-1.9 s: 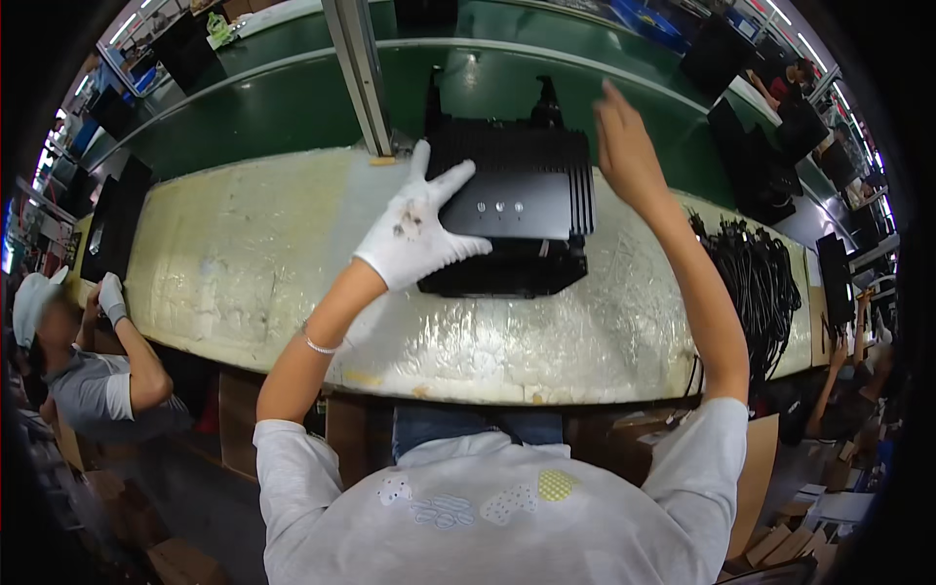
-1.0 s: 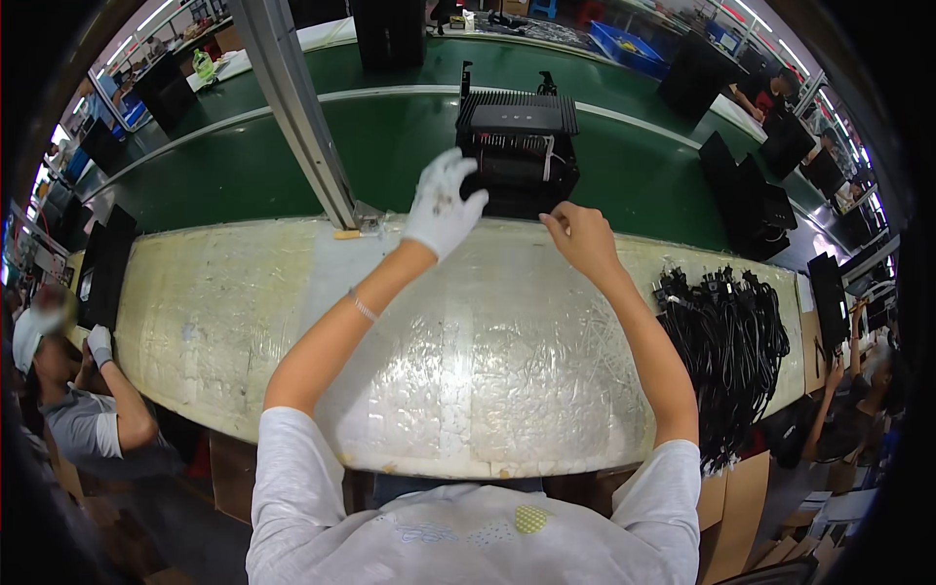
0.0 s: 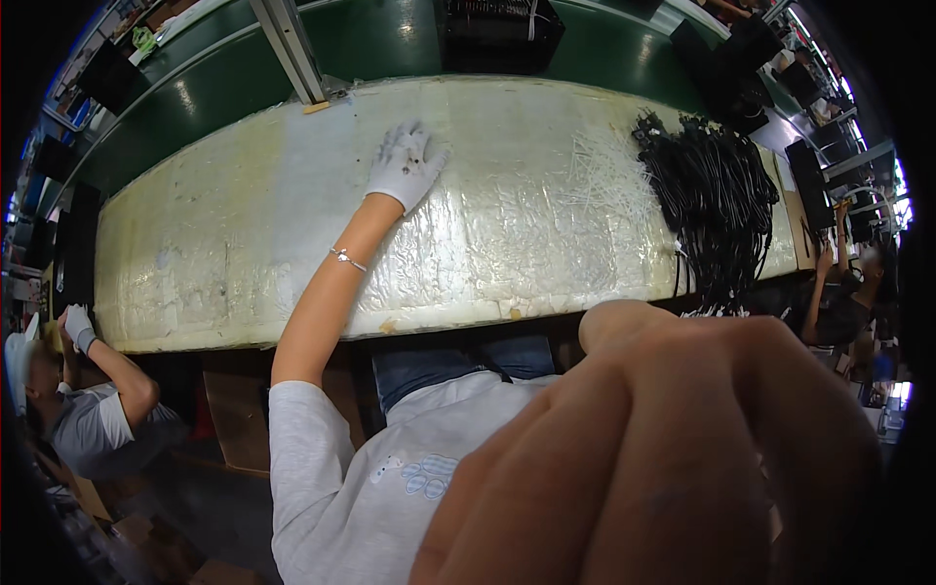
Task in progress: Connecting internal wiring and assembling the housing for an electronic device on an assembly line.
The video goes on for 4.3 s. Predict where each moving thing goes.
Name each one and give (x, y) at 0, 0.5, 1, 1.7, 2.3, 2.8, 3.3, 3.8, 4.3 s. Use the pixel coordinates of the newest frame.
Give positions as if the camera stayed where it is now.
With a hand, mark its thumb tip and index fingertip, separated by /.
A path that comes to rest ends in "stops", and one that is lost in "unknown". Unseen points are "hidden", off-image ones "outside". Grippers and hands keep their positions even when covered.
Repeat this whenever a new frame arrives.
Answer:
black device housing with heat sinks: (73, 249) (73, 249) (73, 249) (73, 249) (73, 249) (73, 249) (184, 241) (199, 255) (438, 183)
black ribbed cover with circuit board: hidden hidden hidden hidden hidden (70, 267) (133, 236) (146, 244) (435, 156)
left hand: (444, 153)/(425, 130) (435, 153)/(421, 130) (439, 151)/(425, 129) (434, 152)/(420, 129) (439, 155)/(424, 134) (172, 180)/(147, 183) (119, 254)/(123, 279) (129, 262)/(117, 273) (380, 144)/(338, 113)
right hand: (610, 480)/(540, 483) (235, 507)/(225, 503) (213, 504)/(210, 501) outside (539, 494)/(506, 468) (669, 460)/(779, 566) (242, 203)/(216, 135) (254, 244)/(233, 219) (519, 277)/(509, 230)

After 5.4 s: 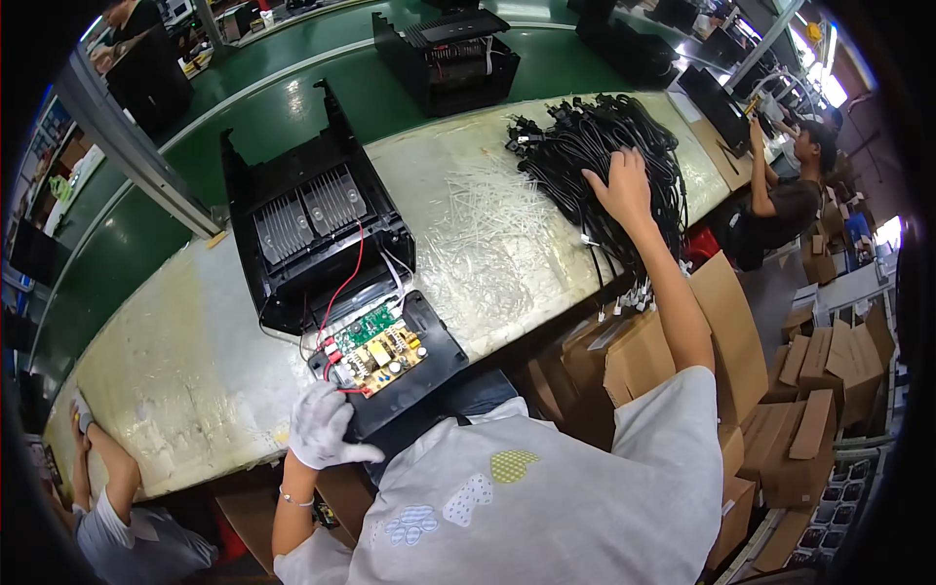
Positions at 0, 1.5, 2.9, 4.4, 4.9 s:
black power cord: hidden (345, 280) (366, 261) (397, 257) (400, 271)
left hand: (375, 438)/(350, 407) (185, 161)/(213, 169) (247, 135)/(283, 147) (397, 287)/(402, 281) (388, 285)/(386, 284)
right hand: (597, 168)/(616, 153) (411, 317)/(399, 317) (427, 310)/(430, 302) (439, 274)/(442, 268) (428, 288)/(413, 284)

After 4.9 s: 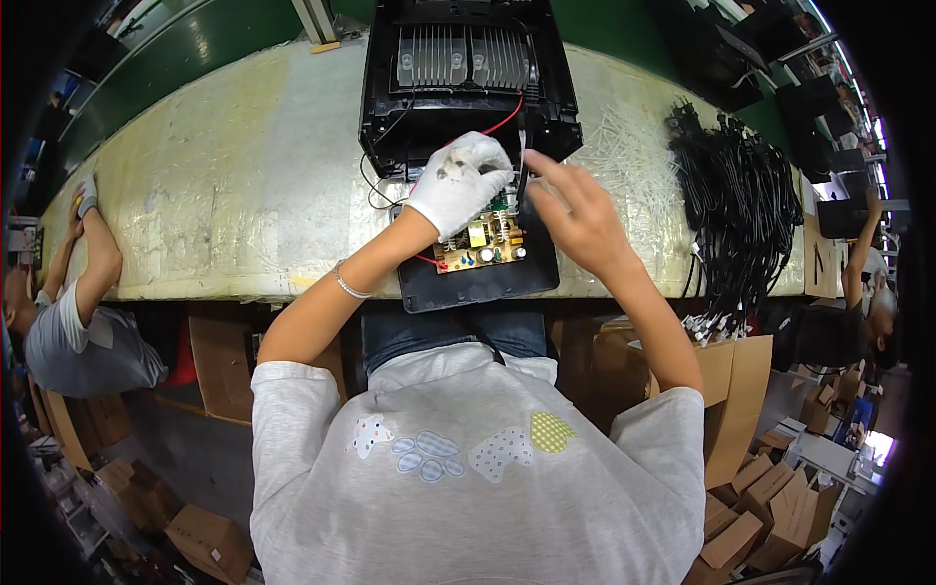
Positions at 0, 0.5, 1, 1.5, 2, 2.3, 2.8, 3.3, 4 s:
black power cord: (524, 168) (535, 137) (537, 142) (538, 141) hidden hidden hidden hidden hidden
left hand: (504, 175)/(500, 173) (533, 192)/(543, 185) (523, 201)/(533, 187) (520, 198)/(542, 186) (533, 193)/(549, 184) (535, 186)/(543, 179) (539, 191)/(541, 174) (554, 180)/(520, 161) (460, 355)/(460, 344)
right hand: (546, 200)/(538, 188) (550, 195)/(556, 182) (553, 194)/(556, 183) (553, 190)/(555, 179) (555, 191)/(554, 188) (570, 192)/(571, 191) (575, 195)/(581, 195) (561, 196)/(580, 197) (439, 188)/(380, 201)

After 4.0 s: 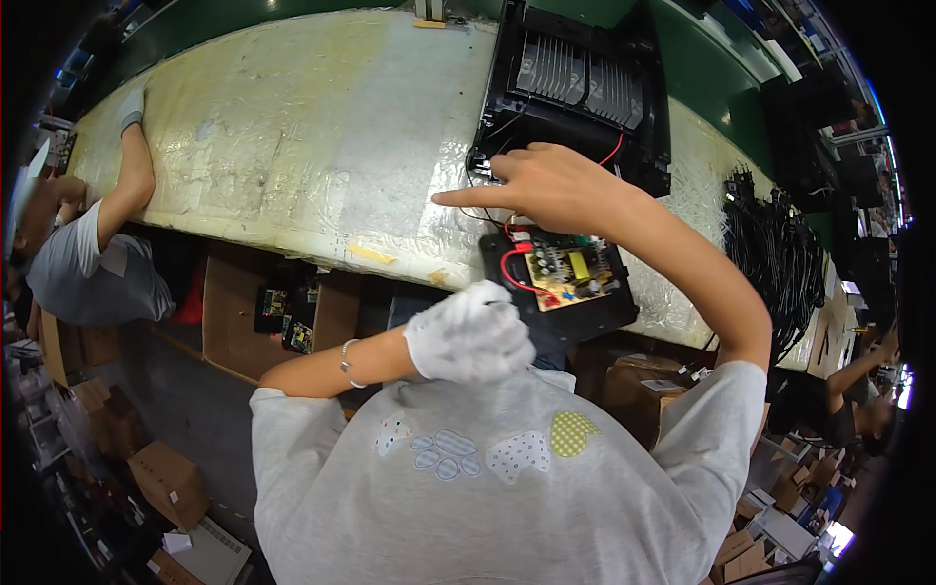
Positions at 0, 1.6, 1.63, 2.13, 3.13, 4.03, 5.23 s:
black device housing with heat sinks: (575, 102) (575, 102) (575, 102) (575, 102) (575, 102) (575, 102) outside
black ribbed cover with circuit board: (560, 281) (594, 213) (593, 213) (595, 210) (586, 185) (590, 217) outside
left hand: (504, 361)/(508, 350) (522, 229)/(543, 201) (523, 230)/(544, 202) (526, 226)/(552, 198) (519, 217)/(535, 196) (538, 229)/(547, 198) outside
right hand: (520, 194)/(461, 193) (600, 204)/(589, 182) (598, 204)/(587, 182) (594, 192)/(585, 163) (588, 194)/(572, 178) (620, 322)/(662, 289) (641, 72)/(653, 83)

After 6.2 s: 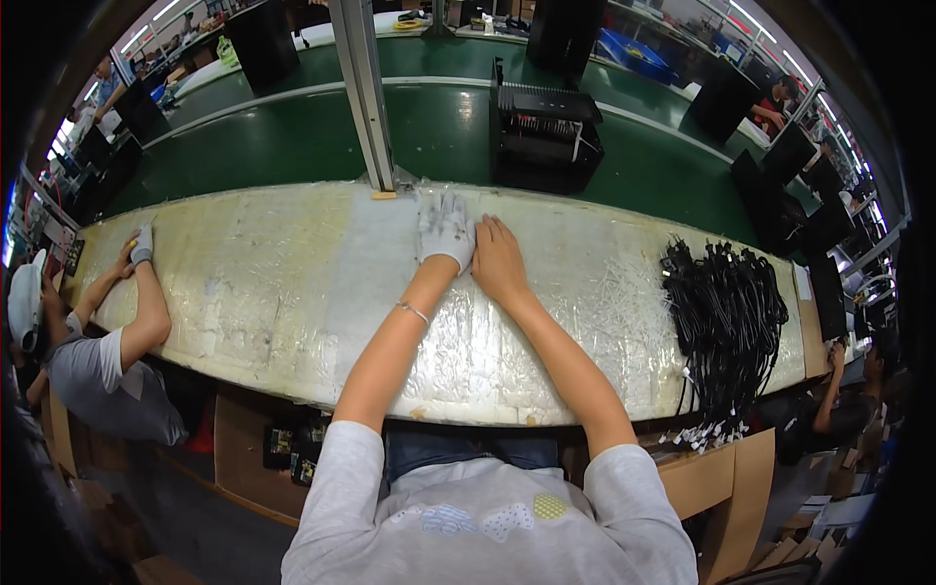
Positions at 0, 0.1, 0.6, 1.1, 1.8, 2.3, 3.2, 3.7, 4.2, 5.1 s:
left hand: (468, 220)/(459, 196) (466, 222)/(456, 198) (440, 204)/(450, 191) (417, 177)/(438, 181) (461, 228)/(465, 218) (459, 229)/(460, 221) (465, 224)/(463, 219) (454, 222)/(450, 215) stops
right hand: (480, 244)/(480, 224) (479, 246)/(479, 226) (474, 242)/(476, 225) (470, 248)/(473, 232) (472, 247)/(474, 226) (469, 249)/(472, 230) (474, 245)/(478, 224) (514, 232)/(525, 221) (524, 266)/(539, 255) (518, 265)/(540, 228)

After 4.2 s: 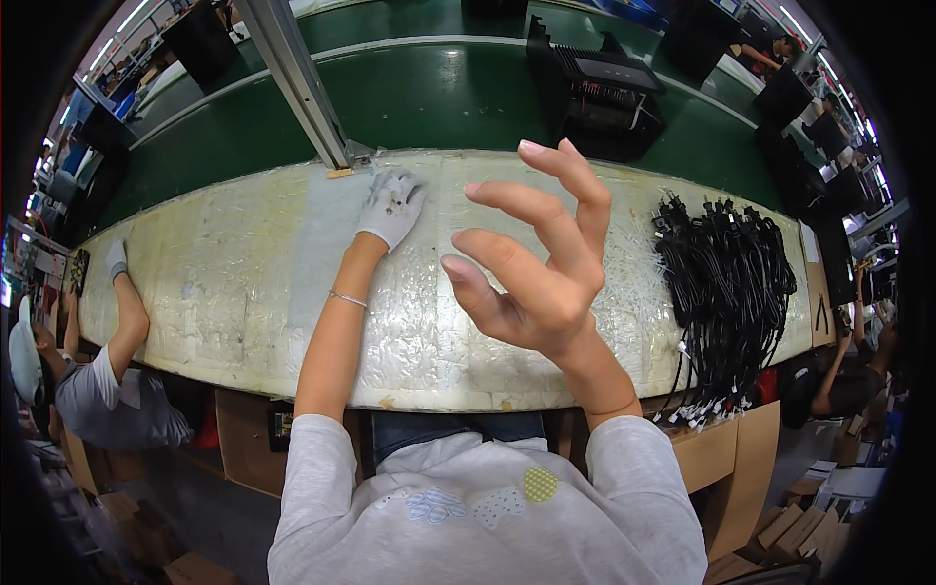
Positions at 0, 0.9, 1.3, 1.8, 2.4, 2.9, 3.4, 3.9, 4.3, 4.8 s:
right hand: (452, 257)/(470, 241) (443, 257)/(458, 212) (547, 276)/(553, 203) (578, 281)/(574, 224) (587, 267)/(580, 227) (582, 278)/(585, 227) (579, 273)/(591, 232) (601, 256)/(587, 216) (585, 275)/(593, 228) (583, 260)/(585, 221)

